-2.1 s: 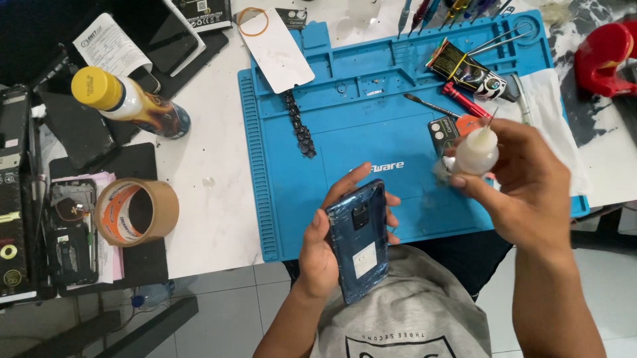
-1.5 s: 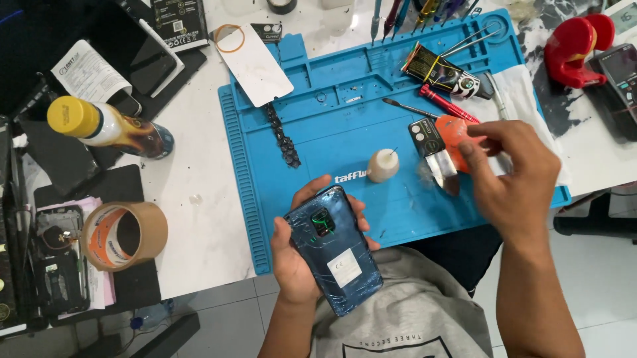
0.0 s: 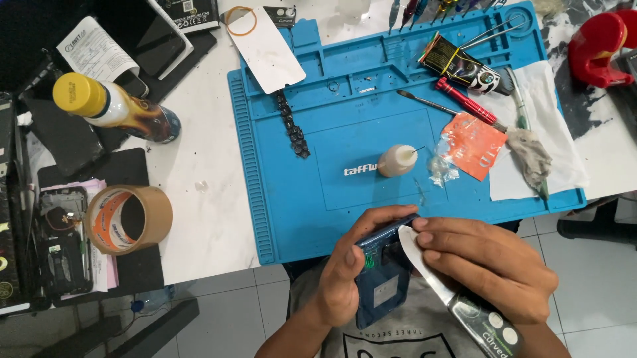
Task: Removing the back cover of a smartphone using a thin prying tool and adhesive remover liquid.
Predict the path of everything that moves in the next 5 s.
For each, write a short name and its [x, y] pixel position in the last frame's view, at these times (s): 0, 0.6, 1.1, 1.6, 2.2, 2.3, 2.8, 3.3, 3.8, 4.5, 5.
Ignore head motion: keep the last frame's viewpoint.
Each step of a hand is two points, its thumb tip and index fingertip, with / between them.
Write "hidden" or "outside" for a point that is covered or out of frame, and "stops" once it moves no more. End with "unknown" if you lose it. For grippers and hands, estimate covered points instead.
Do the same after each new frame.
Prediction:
blue smartphone with cracked back: [384, 273] [374, 263] [376, 265] [384, 274] [384, 269] [385, 266] [389, 267] [387, 268] [378, 247] [385, 242] [388, 278]
thin plastic prying card with black label: [460, 298] [493, 261] [509, 275] [458, 303] [462, 298] [462, 298] [469, 310] [464, 305] [460, 273] [476, 263] [503, 213]
left hand: [357, 245]/[410, 212] [336, 225]/[393, 197] [337, 229]/[396, 200] [396, 273]/[415, 214] [400, 272]/[417, 212] [402, 275]/[420, 211] [404, 280]/[423, 212] [404, 273]/[420, 209] [400, 248]/[408, 189] [399, 254]/[411, 193] [408, 259]/[431, 219]
right hand: [428, 267]/[425, 252] [461, 286]/[456, 221] [464, 246]/[477, 226] [425, 271]/[423, 257] [433, 277]/[424, 253] [431, 273]/[424, 255] [432, 272]/[436, 262] [426, 265]/[431, 255] [421, 234]/[422, 232] [405, 229]/[421, 227] [432, 233]/[423, 227]

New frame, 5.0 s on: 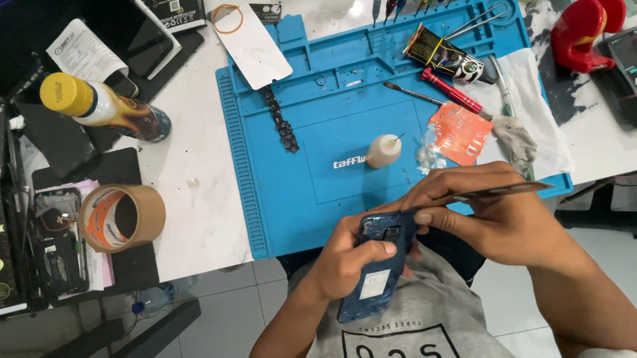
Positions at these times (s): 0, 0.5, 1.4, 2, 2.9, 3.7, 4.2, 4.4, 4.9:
blue smartphone with cracked back: [377, 266] [371, 279] [380, 295] [385, 294] [382, 295] [371, 322] [388, 313] [386, 315] [392, 318]
thin plastic prying card with black label: [483, 195] [471, 199] [470, 205] [482, 211] [496, 249] [468, 236] [473, 236] [467, 239] [463, 239]
left hand: [396, 246]/[419, 207] [389, 255]/[418, 232] [398, 271]/[427, 265] [403, 271]/[434, 260] [405, 272]/[435, 247] [395, 275]/[409, 250] [396, 274]/[402, 261] [405, 286]/[402, 283] [411, 288]/[385, 299]
right hand: [416, 218]/[408, 213] [409, 218]/[404, 223] [417, 242]/[436, 269] [426, 237]/[444, 257] [429, 247]/[423, 251] [428, 274]/[438, 289] [422, 258]/[440, 278] [420, 257]/[432, 271] [417, 263]/[451, 275]

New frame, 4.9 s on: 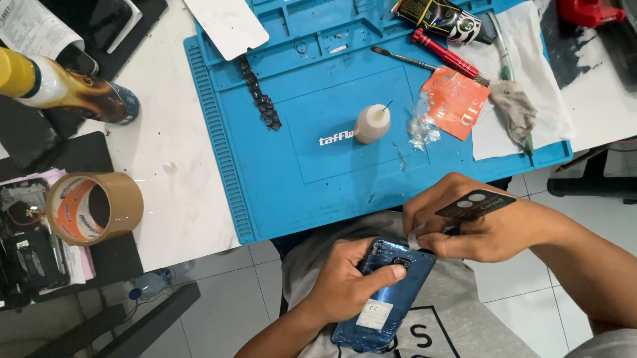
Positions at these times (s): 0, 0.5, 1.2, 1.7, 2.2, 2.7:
blue smartphone with cracked back: [384, 296] [384, 294] [376, 293] [382, 294] [380, 294] [375, 286]
thin plastic prying card with black label: [460, 213] [441, 195] [452, 214] [463, 217] [472, 221] [451, 194]
left hand: [404, 265]/[377, 277] [404, 267]/[400, 269] [395, 262]/[390, 264] [400, 266]/[399, 266] [399, 267]/[390, 274] [382, 258]/[394, 242]
right hand: [410, 240]/[446, 251] [416, 242]/[433, 255] [408, 241]/[429, 247] [409, 245]/[439, 250] [414, 252]/[449, 253] [442, 223]/[424, 235]

